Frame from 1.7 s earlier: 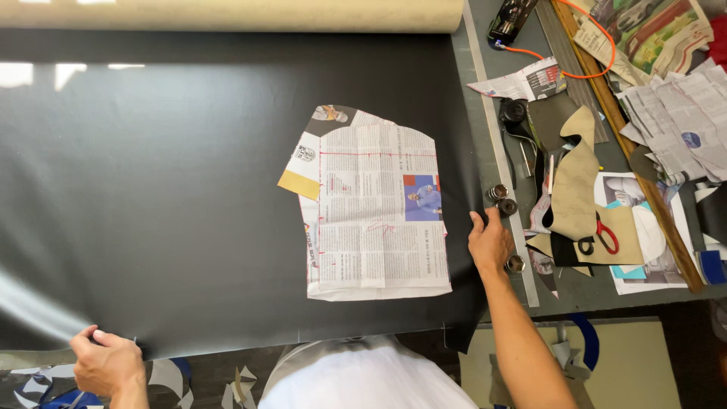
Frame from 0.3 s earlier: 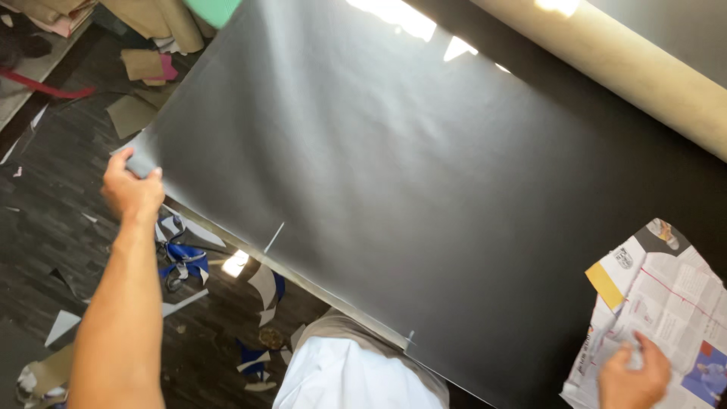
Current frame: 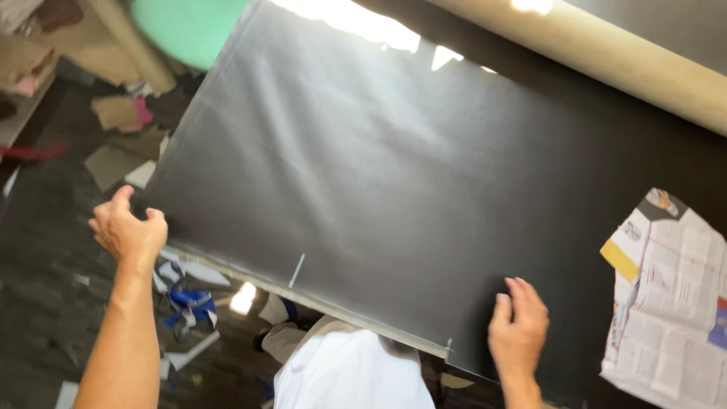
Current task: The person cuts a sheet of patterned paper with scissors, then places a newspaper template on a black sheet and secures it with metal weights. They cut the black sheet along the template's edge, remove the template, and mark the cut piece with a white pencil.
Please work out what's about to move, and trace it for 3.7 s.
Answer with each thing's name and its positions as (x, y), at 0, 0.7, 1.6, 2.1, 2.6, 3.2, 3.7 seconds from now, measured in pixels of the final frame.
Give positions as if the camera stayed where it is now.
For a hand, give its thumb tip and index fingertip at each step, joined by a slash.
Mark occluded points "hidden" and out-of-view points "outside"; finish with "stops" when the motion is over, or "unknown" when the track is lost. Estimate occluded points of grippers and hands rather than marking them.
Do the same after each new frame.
black leather sheet on a beige-backed roll: (420, 187) (386, 186) (404, 187) (407, 169) (374, 147) (375, 147) (361, 141)
left hand: (156, 207)/(131, 184) (185, 95)/(191, 96) outside outside outside outside outside
right hand: (504, 300)/(511, 284) (384, 314)/(419, 325) (328, 257)/(355, 271) (330, 237)/(346, 258) (332, 237)/(347, 258) (283, 154)/(300, 171) (280, 154)/(298, 172)

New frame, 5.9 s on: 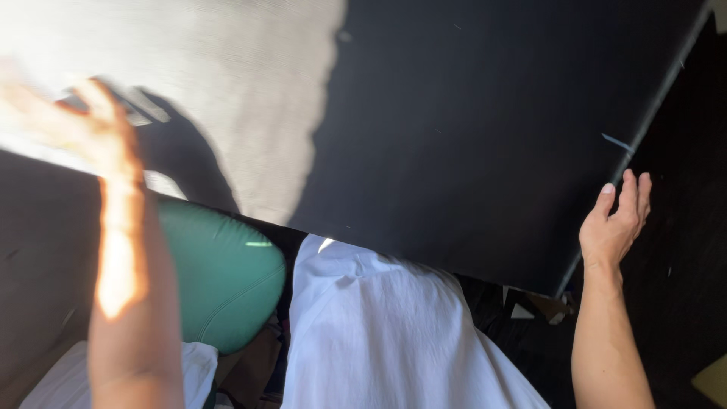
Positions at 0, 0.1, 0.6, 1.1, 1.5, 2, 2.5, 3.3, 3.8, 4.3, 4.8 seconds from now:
left hand: (131, 82)/(61, 56) (234, 83)/(188, 53) (507, 127)/(506, 91) (531, 135)/(536, 98) (544, 120)/(536, 95) (603, 34)/(583, 36) outside outside outside outside outside
right hand: (607, 188)/(627, 171) (627, 208)/(645, 193) (666, 307)/(671, 298) (673, 198)/(675, 187) outside outside outside outside outside outside outside

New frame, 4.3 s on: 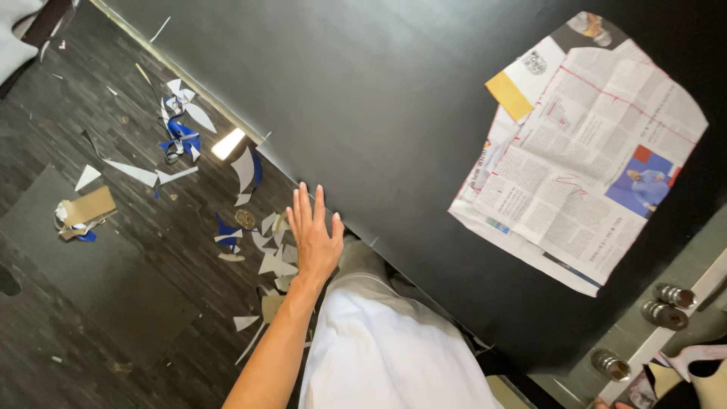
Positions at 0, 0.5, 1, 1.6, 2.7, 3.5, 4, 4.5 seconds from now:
long metal ruler: (699, 293) outside outside (613, 104) (371, 217) (350, 212) (342, 203) hidden
left hand: (336, 216)/(317, 187) (355, 210)/(340, 176) (351, 188)/(341, 154) (274, 140)/(255, 122) (265, 123)/(222, 108) (237, 123)/(212, 105) (401, 108)/(398, 79) (446, 102)/(438, 83)
right hand: (598, 363)/(621, 375) (585, 391)/(606, 402) (614, 393)/(626, 391) (546, 375)/(558, 384) (545, 390)/(577, 374) (547, 397)/(567, 386) outside outside

